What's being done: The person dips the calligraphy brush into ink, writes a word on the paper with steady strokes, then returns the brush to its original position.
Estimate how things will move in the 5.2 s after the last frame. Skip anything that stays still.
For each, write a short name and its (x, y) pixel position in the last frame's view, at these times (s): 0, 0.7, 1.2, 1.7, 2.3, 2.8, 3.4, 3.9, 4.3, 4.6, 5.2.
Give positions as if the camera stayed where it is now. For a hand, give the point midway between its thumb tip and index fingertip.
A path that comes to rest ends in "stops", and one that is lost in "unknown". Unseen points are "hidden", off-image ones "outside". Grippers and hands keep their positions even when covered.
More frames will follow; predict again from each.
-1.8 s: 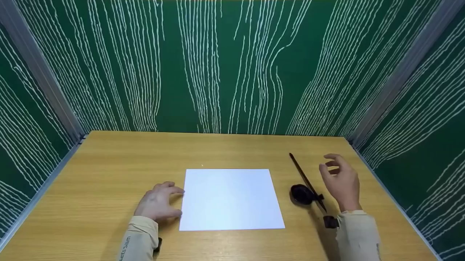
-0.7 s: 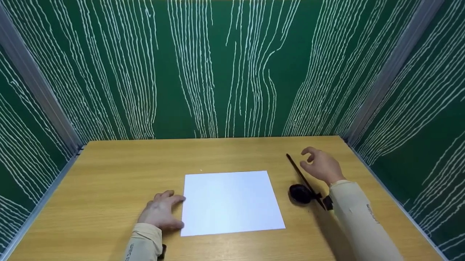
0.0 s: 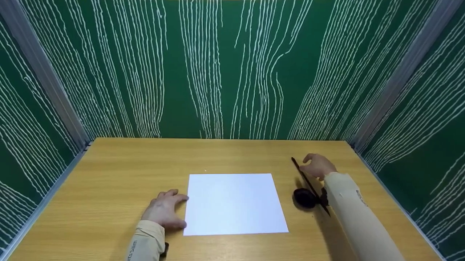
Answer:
dark brown calligraphy brush: (311, 186) (310, 185) (310, 185) (313, 176) (318, 159) (319, 158) (323, 163) (323, 164) stops
right hand: (312, 164) (309, 170) (309, 174) (313, 162) (321, 144) (329, 145) (334, 156) (332, 157) (332, 158) (331, 159) (328, 159)

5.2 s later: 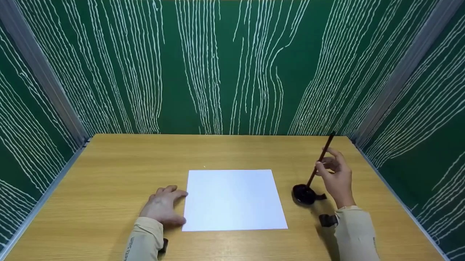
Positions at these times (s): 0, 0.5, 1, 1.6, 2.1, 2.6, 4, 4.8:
dark brown calligraphy brush: (320, 160) (319, 161) (322, 161) (325, 159) (328, 159) (336, 158) (340, 158) (303, 152)
right hand: (329, 154) (329, 155) (333, 153) (337, 152) (341, 151) (348, 151) (354, 150) (316, 145)

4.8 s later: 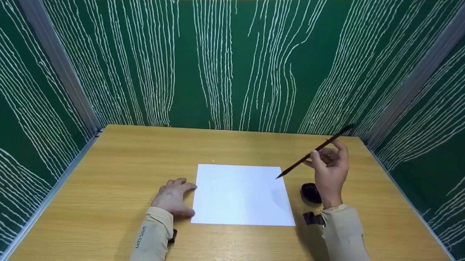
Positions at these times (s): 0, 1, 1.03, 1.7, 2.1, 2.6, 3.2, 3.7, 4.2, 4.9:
dark brown calligraphy brush: (315, 151) (272, 147) (270, 147) (245, 144) (235, 144) (225, 144) (220, 148) (219, 151) stops
right hand: (329, 144) (283, 139) (282, 139) (255, 137) (245, 137) (234, 138) (229, 143) (227, 146) stops

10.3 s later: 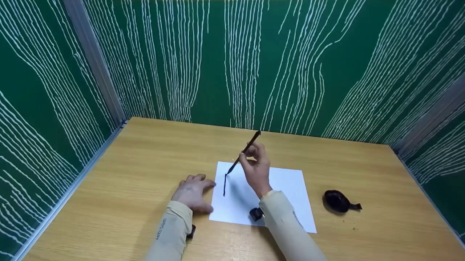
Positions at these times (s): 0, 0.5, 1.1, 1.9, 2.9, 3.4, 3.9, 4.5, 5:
dark brown calligraphy brush: (243, 152) (243, 153) (243, 155) (243, 157) (242, 160) (242, 162) (243, 161) (245, 158) (246, 154)

